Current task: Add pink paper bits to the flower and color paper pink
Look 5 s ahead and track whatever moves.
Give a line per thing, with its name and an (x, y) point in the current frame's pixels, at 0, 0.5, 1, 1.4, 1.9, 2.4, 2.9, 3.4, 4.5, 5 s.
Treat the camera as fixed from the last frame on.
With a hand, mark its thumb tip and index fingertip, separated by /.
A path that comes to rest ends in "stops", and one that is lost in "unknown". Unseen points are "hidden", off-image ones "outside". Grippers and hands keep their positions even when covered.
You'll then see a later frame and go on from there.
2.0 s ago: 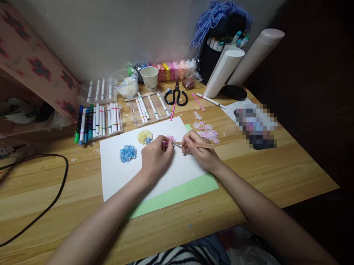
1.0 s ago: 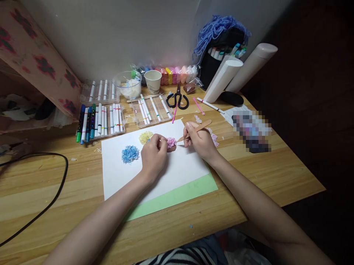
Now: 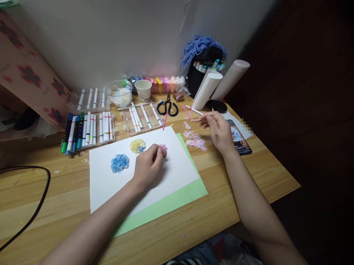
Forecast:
pointed wooden craft stick: (202, 118) (196, 128) (191, 134) (180, 144) (187, 144) (186, 144) (185, 143) (186, 142) (193, 140) (193, 140)
small pink paper bit: hidden hidden (180, 142) (169, 151) (169, 153) (170, 151) (170, 152) (169, 151) (175, 157) (174, 152)
left hand: (161, 149)/(164, 156) (162, 150)/(164, 157) (158, 148)/(161, 155) (162, 150)/(163, 156) (158, 148)/(158, 156) (158, 148)/(158, 156) (158, 148)/(159, 155) (158, 148)/(158, 156) (171, 156)/(169, 155) (168, 152)/(166, 153)
right hand: (207, 115)/(201, 118) (191, 136)/(191, 135) (183, 142)/(188, 140) (173, 151)/(177, 151) (182, 135)/(180, 150) (181, 135)/(179, 149) (183, 133)/(181, 148) (183, 131)/(179, 147) (190, 128)/(187, 149) (189, 128)/(186, 147)

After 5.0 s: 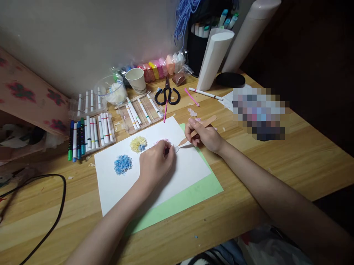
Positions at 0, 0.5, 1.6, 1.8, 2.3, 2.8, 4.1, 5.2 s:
pointed wooden craft stick: (196, 132) (191, 134) (189, 135) (189, 136) (186, 137) (179, 134) (184, 137) (183, 139)
left hand: (171, 148)/(169, 149) (169, 144)/(165, 148) (143, 139)/(146, 145) (143, 139)/(145, 145) (152, 143)/(153, 151) (155, 163)/(155, 172) (155, 161)/(153, 170) (157, 160)/(154, 169)
right hand: (188, 118)/(190, 141) (183, 123)/(182, 142) (181, 126)/(180, 143) (182, 125)/(181, 143) (181, 125)/(179, 143) (168, 125)/(173, 143) (180, 127)/(180, 145) (173, 130)/(176, 147)

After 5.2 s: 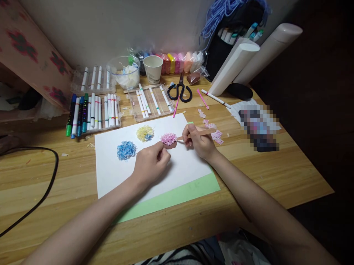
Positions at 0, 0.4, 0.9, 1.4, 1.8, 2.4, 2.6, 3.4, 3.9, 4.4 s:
pointed wooden craft stick: (196, 135) (201, 131) (227, 126) (228, 124) (223, 122) (223, 121) (212, 134) (198, 142) (202, 138) (192, 152)
small pink paper bit: hidden hidden hidden hidden hidden (196, 131) (195, 133) (177, 148) (166, 147) (163, 146)
left hand: (164, 151)/(160, 159) (164, 150)/(159, 159) (164, 151)/(159, 159) (164, 150)/(160, 159) (165, 151)/(165, 159) (165, 151)/(167, 157) (166, 151)/(168, 157) (174, 152)/(175, 149) (166, 148)/(163, 152) (161, 145)/(161, 147)
right hand: (190, 124)/(186, 142) (202, 115)/(194, 137) (211, 130)/(214, 131) (211, 127)/(217, 129) (206, 126)/(212, 126) (208, 124)/(216, 124) (199, 137)/(208, 137) (179, 149)/(190, 146) (195, 125)/(184, 135) (176, 144)/(177, 153)

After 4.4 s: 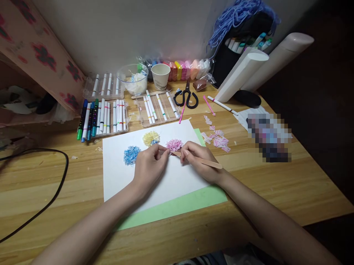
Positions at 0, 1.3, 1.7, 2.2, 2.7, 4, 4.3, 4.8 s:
pointed wooden craft stick: (199, 160) (198, 140) (227, 118) (231, 127) (202, 152) (206, 155) (199, 159) (195, 158)
left hand: (167, 151)/(167, 153) (158, 147)/(162, 154) (168, 155)/(169, 161) (171, 155)/(171, 161) (177, 158)/(176, 157) (169, 157)/(166, 159) (168, 154)/(165, 157) (167, 153)/(163, 157)
right hand: (183, 151)/(184, 160) (183, 131)/(188, 146) (220, 119)/(220, 122) (215, 124)/(221, 124) (178, 154)/(190, 147) (189, 151)/(189, 154) (183, 155)/(184, 159) (181, 155)/(181, 159)

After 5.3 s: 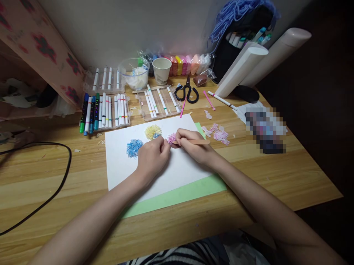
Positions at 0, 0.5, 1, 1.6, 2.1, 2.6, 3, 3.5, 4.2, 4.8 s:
pointed wooden craft stick: (194, 142) (187, 124) (231, 124) (232, 125) (235, 124) (224, 122) (229, 127) (203, 148) (205, 148) (207, 141)
small pink paper bit: hidden hidden hidden hidden hidden (209, 118) (206, 122) (181, 147) (180, 146) (186, 141)
left hand: (165, 142)/(162, 153) (164, 142)/(161, 153) (175, 151)/(171, 161) (174, 150)/(169, 161) (175, 150)/(168, 160) (175, 150)/(168, 160) (174, 148)/(170, 158) (177, 148)/(175, 150) stops
right hand: (179, 140)/(182, 145) (176, 131)/(181, 135) (216, 121)/(214, 128) (213, 124)/(222, 124) (221, 123)/(230, 122) (211, 120)/(221, 119) (206, 121)/(221, 123) (185, 147)/(196, 146) (185, 147)/(197, 143) (191, 141)/(202, 142)

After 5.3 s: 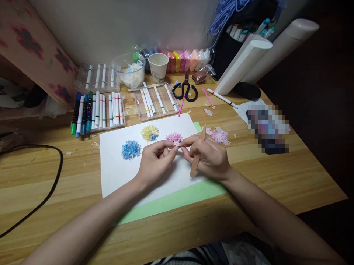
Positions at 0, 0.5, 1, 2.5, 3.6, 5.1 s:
pointed wooden craft stick: (198, 152) (198, 152) (197, 152) (199, 153) (204, 150) (223, 139)
left hand: (179, 147)/(178, 149) (179, 148)/(176, 151) (177, 151)/(175, 153) (178, 151)/(176, 152) (177, 149)/(174, 146) (168, 143)/(169, 149)
right hand: (185, 150)/(188, 157) (183, 151)/(187, 157) (181, 152)/(192, 154) (179, 150)/(194, 152) (183, 148)/(198, 149) (203, 132)/(197, 141)

